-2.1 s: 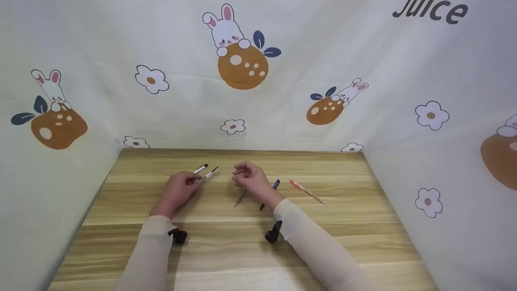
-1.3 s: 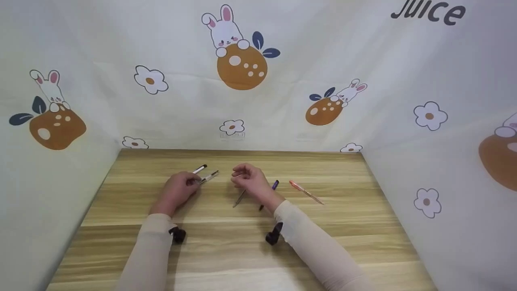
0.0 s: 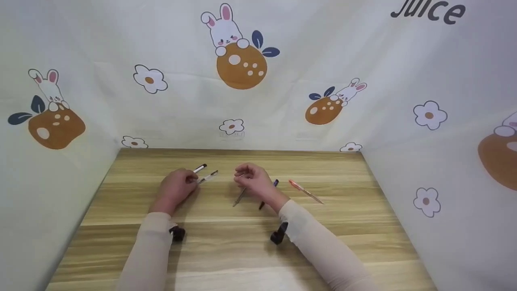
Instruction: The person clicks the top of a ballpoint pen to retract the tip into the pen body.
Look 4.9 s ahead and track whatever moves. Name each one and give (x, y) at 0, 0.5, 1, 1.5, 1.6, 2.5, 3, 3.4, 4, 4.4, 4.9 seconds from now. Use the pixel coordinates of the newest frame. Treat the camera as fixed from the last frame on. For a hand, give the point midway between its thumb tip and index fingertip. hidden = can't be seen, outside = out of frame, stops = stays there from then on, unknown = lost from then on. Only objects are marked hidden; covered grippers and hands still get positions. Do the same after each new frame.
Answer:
clear pen with light blue clip: (242, 193) (242, 193) (242, 193) (242, 193) (242, 193) (246, 190) (246, 188) (246, 184) (248, 182) stops
left hand: (194, 184) (213, 185) (232, 193) (238, 195) (238, 196) (238, 198) (238, 197) (239, 192) (242, 191) stops
right hand: (232, 177) (244, 180) (256, 185) (257, 186) (257, 185) (257, 180) (255, 177) (255, 173) stops

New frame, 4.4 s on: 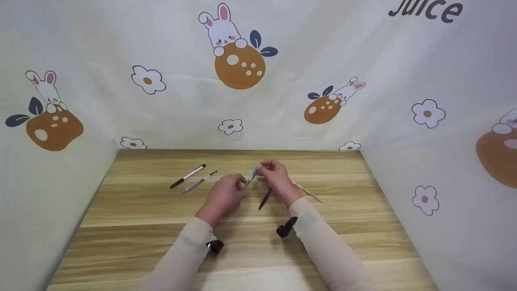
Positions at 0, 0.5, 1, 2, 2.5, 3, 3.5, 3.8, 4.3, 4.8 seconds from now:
clear pen with light blue clip: (248, 182) (249, 182) (250, 182) (255, 183) stops
left hand: (243, 191) (244, 190) (245, 190) (251, 190) stops

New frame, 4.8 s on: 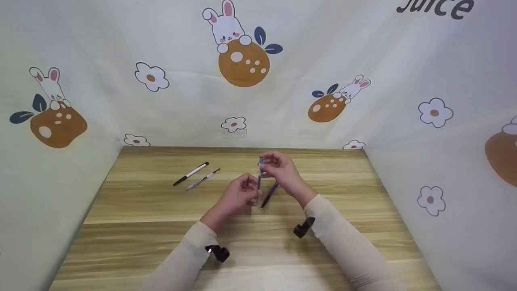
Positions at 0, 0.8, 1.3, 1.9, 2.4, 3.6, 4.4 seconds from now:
clear pen with light blue clip: (258, 182) (251, 182) (245, 181) (232, 183) (223, 184) (214, 186) (214, 187)
left hand: (256, 191) (247, 191) (240, 190) (228, 190) (218, 190) (208, 190) (207, 191)
right hand: (256, 164) (262, 167) (264, 171) (264, 175) stops

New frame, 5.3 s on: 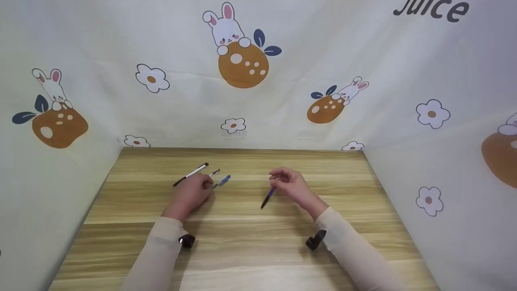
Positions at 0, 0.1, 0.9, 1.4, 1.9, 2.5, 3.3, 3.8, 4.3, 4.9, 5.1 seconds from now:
left hand: (209, 189) (212, 188) (245, 192) (258, 195) (266, 196) (266, 199) (268, 196) (271, 195) stops
right hand: (267, 180) (270, 181) (285, 180) (287, 181) (287, 182) (287, 183) (286, 182) (286, 178) (282, 180) stops

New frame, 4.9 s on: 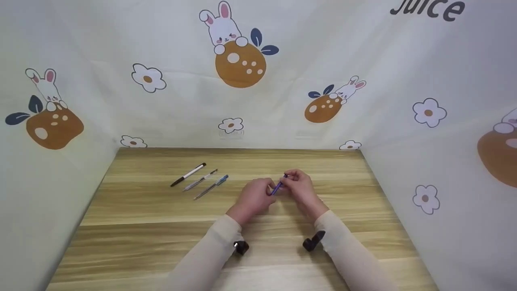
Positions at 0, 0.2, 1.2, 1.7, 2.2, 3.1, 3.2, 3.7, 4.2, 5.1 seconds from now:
dark blue pen with black grip: (275, 191) (275, 191) (270, 190) (268, 191) (267, 190) (269, 189) (269, 189) (269, 188) (268, 188) (258, 186)
left hand: (272, 197) (272, 197) (267, 198) (266, 199) (266, 200) (267, 198) (267, 197) (267, 197) (265, 197) (254, 195)
right hand: (279, 179) (279, 178) (268, 176) (263, 177) (262, 175) (263, 172) (263, 173) (265, 171) (265, 172) (256, 170)

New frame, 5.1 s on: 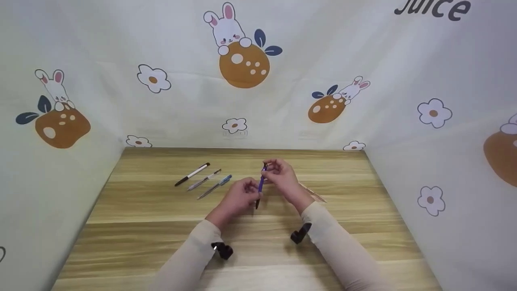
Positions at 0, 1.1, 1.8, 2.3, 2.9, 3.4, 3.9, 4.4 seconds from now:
dark blue pen with black grip: (261, 186) (247, 185) (237, 187) stops
left hand: (258, 195) (243, 192) (232, 192) (228, 194) (228, 194) (228, 195) (228, 195) (238, 194)
right hand: (259, 170) (260, 174) (269, 182) (271, 183) (271, 184) (272, 184) (274, 184) (283, 187)

